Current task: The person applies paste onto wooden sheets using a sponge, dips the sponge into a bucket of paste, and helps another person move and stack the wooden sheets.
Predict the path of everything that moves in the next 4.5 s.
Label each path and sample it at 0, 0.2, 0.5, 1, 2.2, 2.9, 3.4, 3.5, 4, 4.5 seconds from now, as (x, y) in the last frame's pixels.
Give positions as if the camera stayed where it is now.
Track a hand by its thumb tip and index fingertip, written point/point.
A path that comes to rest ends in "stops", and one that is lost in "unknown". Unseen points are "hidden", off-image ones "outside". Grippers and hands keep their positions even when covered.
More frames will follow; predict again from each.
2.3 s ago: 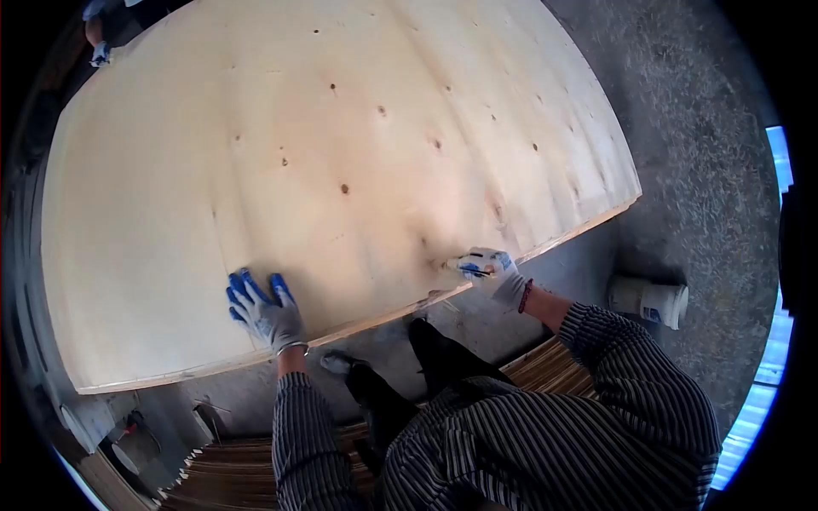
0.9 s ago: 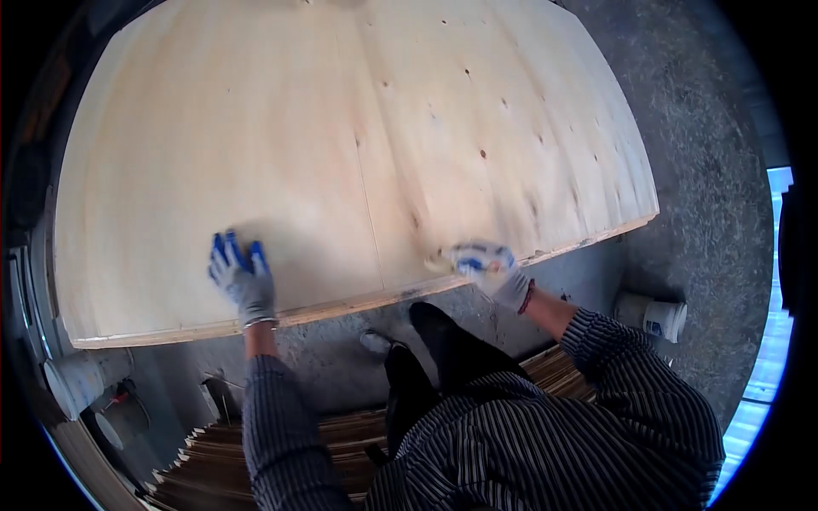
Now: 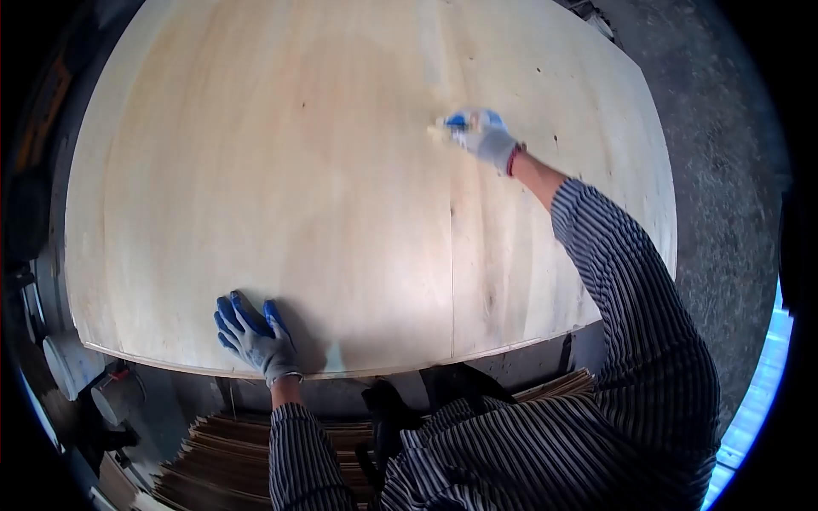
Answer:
paste scraper: (445, 128) (453, 222) (451, 365) (587, 323) (397, 384) (345, 365) (174, 371) (171, 373) (229, 330) (142, 358)
left hand: (264, 304)/(230, 294) (265, 304)/(230, 294) (268, 305)/(233, 297) (268, 302)/(237, 294) (165, 305)/(149, 285) (157, 308)/(136, 288) (121, 312)/(119, 292) (92, 287)/(86, 273) (70, 288)/(64, 285) (71, 289)/(65, 285)
right hand: (451, 131)/(453, 127) (460, 230)/(452, 222) (461, 383)/(449, 372) (575, 321)/(584, 308) (396, 387)/(408, 370) (344, 374)/(351, 362) (181, 392)/(178, 373) (173, 383)/(174, 367) (229, 344)/(238, 333) (141, 365)/(144, 354)

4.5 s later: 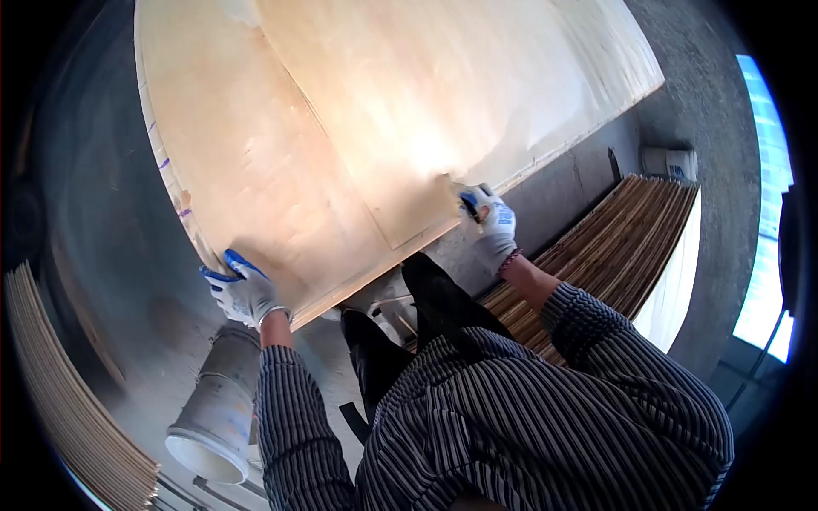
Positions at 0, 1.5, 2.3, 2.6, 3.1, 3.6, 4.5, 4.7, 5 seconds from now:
paste scraper: (460, 198) (269, 71) (384, 151) (326, 145) (359, 266) (292, 293) (166, 458) (125, 491) (192, 459)
left hand: (229, 254)/(204, 270) (231, 257)/(200, 270) (230, 256)/(203, 271) (230, 255)/(203, 271) (210, 305)/(205, 286) (226, 436)/(217, 423) (251, 461)/(240, 449) (259, 478)/(247, 467) (260, 489)/(250, 479)
right hand: (462, 207)/(461, 191) (269, 76)/(272, 70) (378, 154)/(371, 144) (337, 157)/(328, 147) (363, 277)/(357, 263) (288, 301)/(282, 284) (156, 456)/(150, 444) (134, 490)/(128, 490) (194, 462)/(185, 457)

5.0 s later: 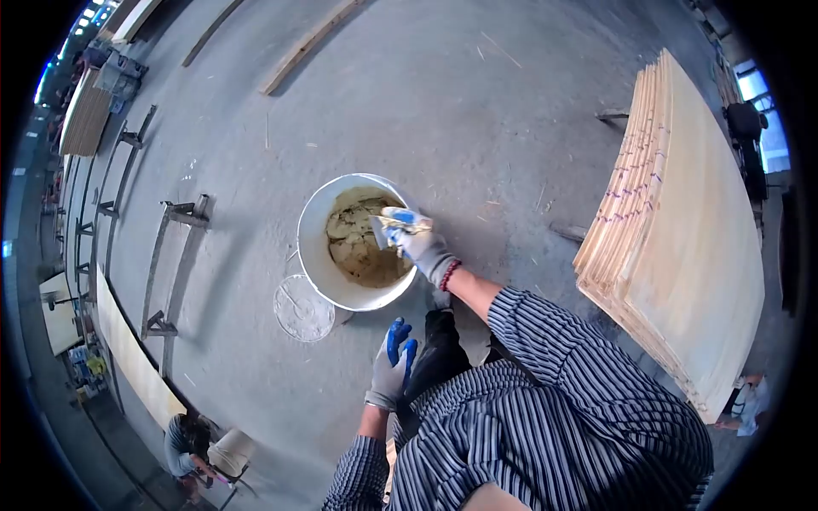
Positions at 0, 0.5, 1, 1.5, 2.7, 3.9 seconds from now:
paste scraper: (391, 227) (633, 337) (649, 350) (658, 335) outside outside
large plywood sheet: (709, 230) (709, 230) (705, 270) (718, 307) (696, 415) outside
left hand: (414, 343)/(401, 320) (584, 325)/(588, 301) (664, 201)/(651, 186) (674, 259)/(667, 252) unknown
right hand: (386, 230)/(383, 213) (635, 331)/(631, 330) (653, 344)/(650, 346) (663, 333)/(653, 329) outside/(541, 510) outside

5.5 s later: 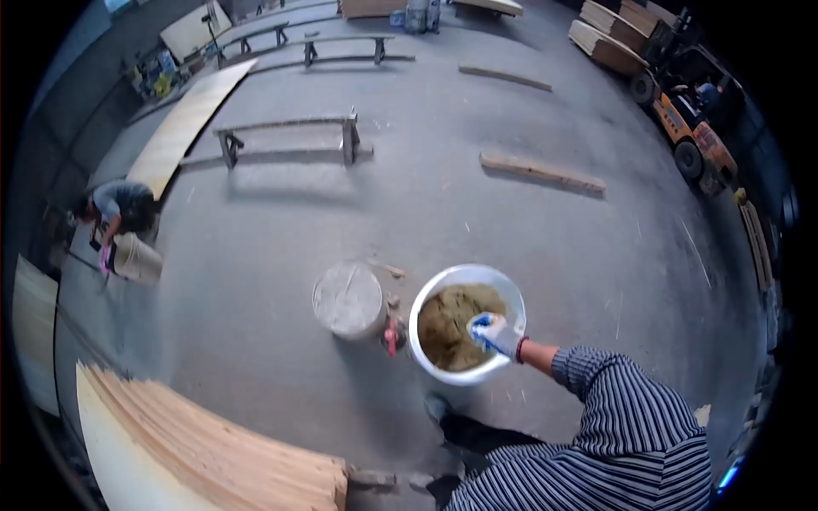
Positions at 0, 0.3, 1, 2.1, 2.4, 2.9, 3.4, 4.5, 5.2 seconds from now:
paste scraper: hidden hidden (448, 356) (464, 349) (457, 343) (459, 338) (455, 348) (455, 338) outside

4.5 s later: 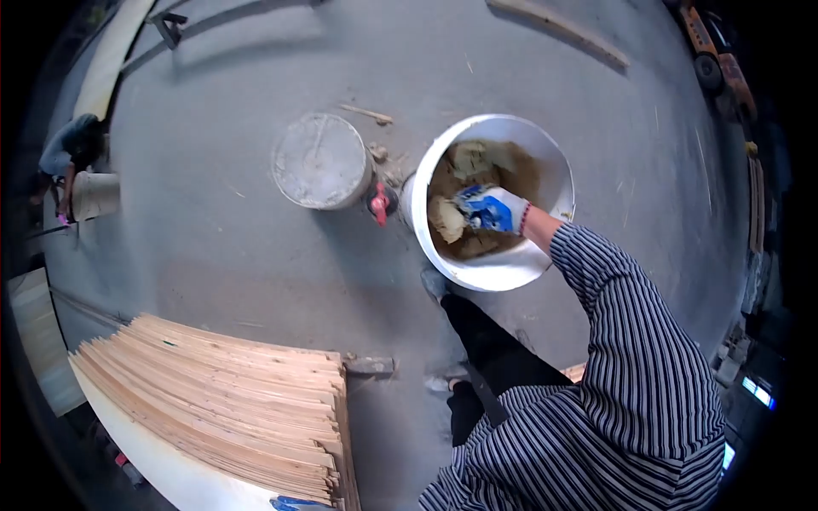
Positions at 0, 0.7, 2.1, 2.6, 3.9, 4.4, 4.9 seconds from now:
paste scraper: (458, 211) outside (267, 510) outside outside outside outside
left hand: (285, 489)/(276, 489) outside outside outside stops
right hand: (466, 200)/(456, 199) outside/(354, 509) (267, 510)/(263, 510) outside outside outside outside

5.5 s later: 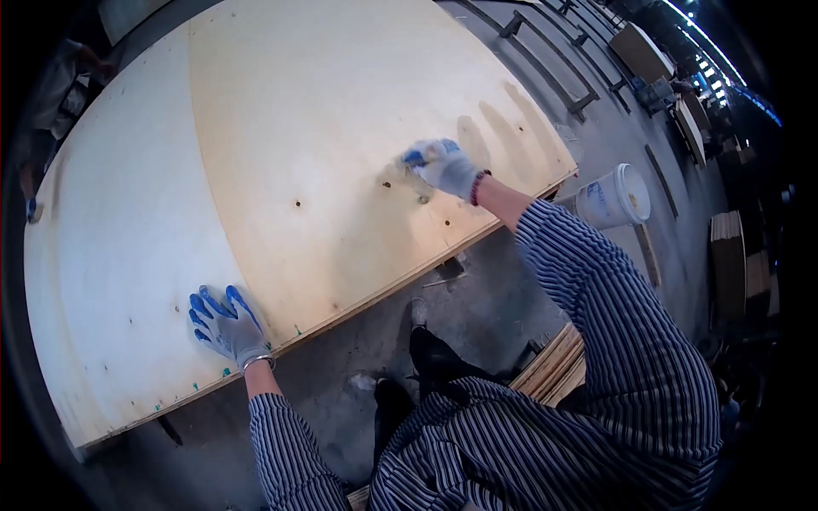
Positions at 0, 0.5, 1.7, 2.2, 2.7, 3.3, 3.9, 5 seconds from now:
paste scraper: (406, 164) (417, 192) (380, 170) (367, 243) (315, 196) (290, 332) (220, 87) (221, 313)
left hand: (229, 293)/(201, 291) (228, 292)/(200, 291) (158, 336)/(139, 332) (158, 334)/(139, 330) (157, 337)/(139, 333) (149, 340)/(133, 333) (120, 366)/(106, 362) (123, 370)/(109, 365)
right hand: (417, 166)/(412, 160) (425, 190)/(413, 183) (384, 159)/(376, 154) (375, 244)/(362, 236) (319, 183)/(317, 178) (294, 328)/(281, 319) (212, 88)/(225, 83) (228, 319)/(218, 303)

